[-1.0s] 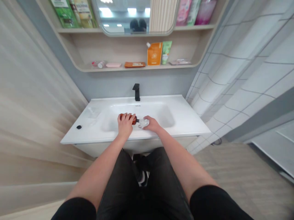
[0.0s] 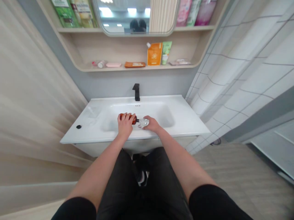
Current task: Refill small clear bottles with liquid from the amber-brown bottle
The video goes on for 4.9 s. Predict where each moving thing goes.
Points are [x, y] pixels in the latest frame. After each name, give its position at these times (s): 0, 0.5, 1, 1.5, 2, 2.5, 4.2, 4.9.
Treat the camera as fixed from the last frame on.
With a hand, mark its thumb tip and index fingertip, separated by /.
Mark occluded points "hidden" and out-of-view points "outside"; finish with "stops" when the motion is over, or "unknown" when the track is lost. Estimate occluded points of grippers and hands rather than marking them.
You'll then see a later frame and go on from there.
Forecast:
amber-brown bottle: [129, 119] [128, 118] [128, 118] [128, 118] [128, 118] [131, 119] [79, 124] [78, 127]
left hand: [130, 122]/[136, 115] [130, 122]/[136, 115] [130, 122]/[136, 115] [130, 122]/[136, 115] [130, 122]/[135, 115] [135, 123]/[129, 114] [86, 123]/[73, 115] [99, 123]/[97, 120]
right hand: [143, 128]/[143, 119] [143, 128]/[143, 119] [143, 128]/[143, 119] [143, 128]/[143, 119] [143, 128]/[143, 119] [145, 123]/[147, 116] stops

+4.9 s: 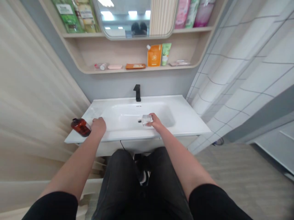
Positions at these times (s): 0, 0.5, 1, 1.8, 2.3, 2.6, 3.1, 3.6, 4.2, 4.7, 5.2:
white pump cap with tube: hidden [100, 115] [128, 120] [132, 119] [137, 118] [140, 120] stops
left hand: [102, 123]/[99, 120] [109, 121]/[109, 119] [132, 120]/[129, 119] [134, 121]/[133, 118] [139, 119]/[138, 116] [141, 121]/[142, 117] stops

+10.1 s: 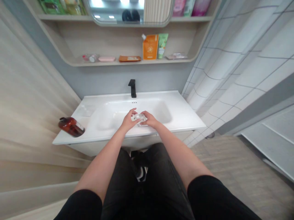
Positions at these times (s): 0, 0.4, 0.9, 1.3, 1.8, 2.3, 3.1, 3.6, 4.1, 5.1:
small clear bottle: [142, 119] [142, 119] [142, 118] [142, 119] [145, 115] [179, 112] [180, 101] [178, 102] stops
small clear bottle: [86, 110] [86, 110] [86, 110] [86, 110] [86, 110] [86, 110] [86, 110] [88, 112] [104, 115] [137, 121]
white pump cap with tube: [135, 116] [135, 116] [135, 117] [135, 116] [140, 113] [174, 112] [175, 100] stops
left hand: [138, 120]/[136, 109] [137, 119]/[137, 110] [139, 120]/[137, 111] [138, 119]/[136, 110] [128, 121]/[127, 117] [127, 121]/[125, 115] [124, 119]/[125, 116] [92, 105]/[90, 104] unknown
right hand: [140, 124]/[141, 115] [140, 124]/[141, 115] [140, 124]/[141, 115] [140, 125]/[141, 116] [141, 120]/[146, 112] [174, 113]/[182, 109] [174, 101]/[181, 100] [146, 120]/[146, 119] [148, 119]/[147, 119] [134, 127]/[136, 115]

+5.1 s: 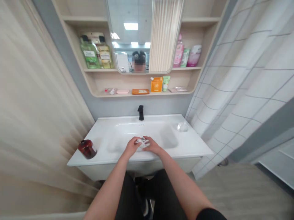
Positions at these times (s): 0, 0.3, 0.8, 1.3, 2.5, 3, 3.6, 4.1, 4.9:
white pump cap with tube: [140, 141] [139, 141] [140, 140] [139, 140] [139, 140] [139, 139] [138, 139] [132, 138] hidden
left hand: [141, 142]/[141, 140] [142, 143]/[140, 140] [143, 141]/[141, 138] [143, 143]/[141, 138] [143, 144]/[141, 137] [143, 144]/[141, 138] [141, 141]/[135, 135] [133, 141]/[131, 136] [109, 137]/[106, 136]

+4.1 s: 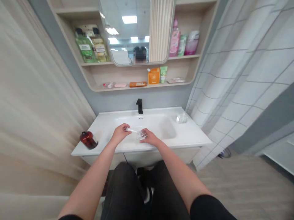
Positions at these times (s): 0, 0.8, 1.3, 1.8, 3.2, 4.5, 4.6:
amber-brown bottle: [89, 139] [89, 139] [89, 139] [88, 140] [131, 129] [130, 126] [130, 126]
white pump cap with tube: [130, 130] hidden hidden [102, 133] stops
left hand: [131, 132]/[130, 128] [109, 130]/[106, 129] [111, 125]/[107, 125] [94, 135]/[80, 133] [133, 132]/[136, 124] [133, 130]/[139, 125] [133, 130]/[139, 125]

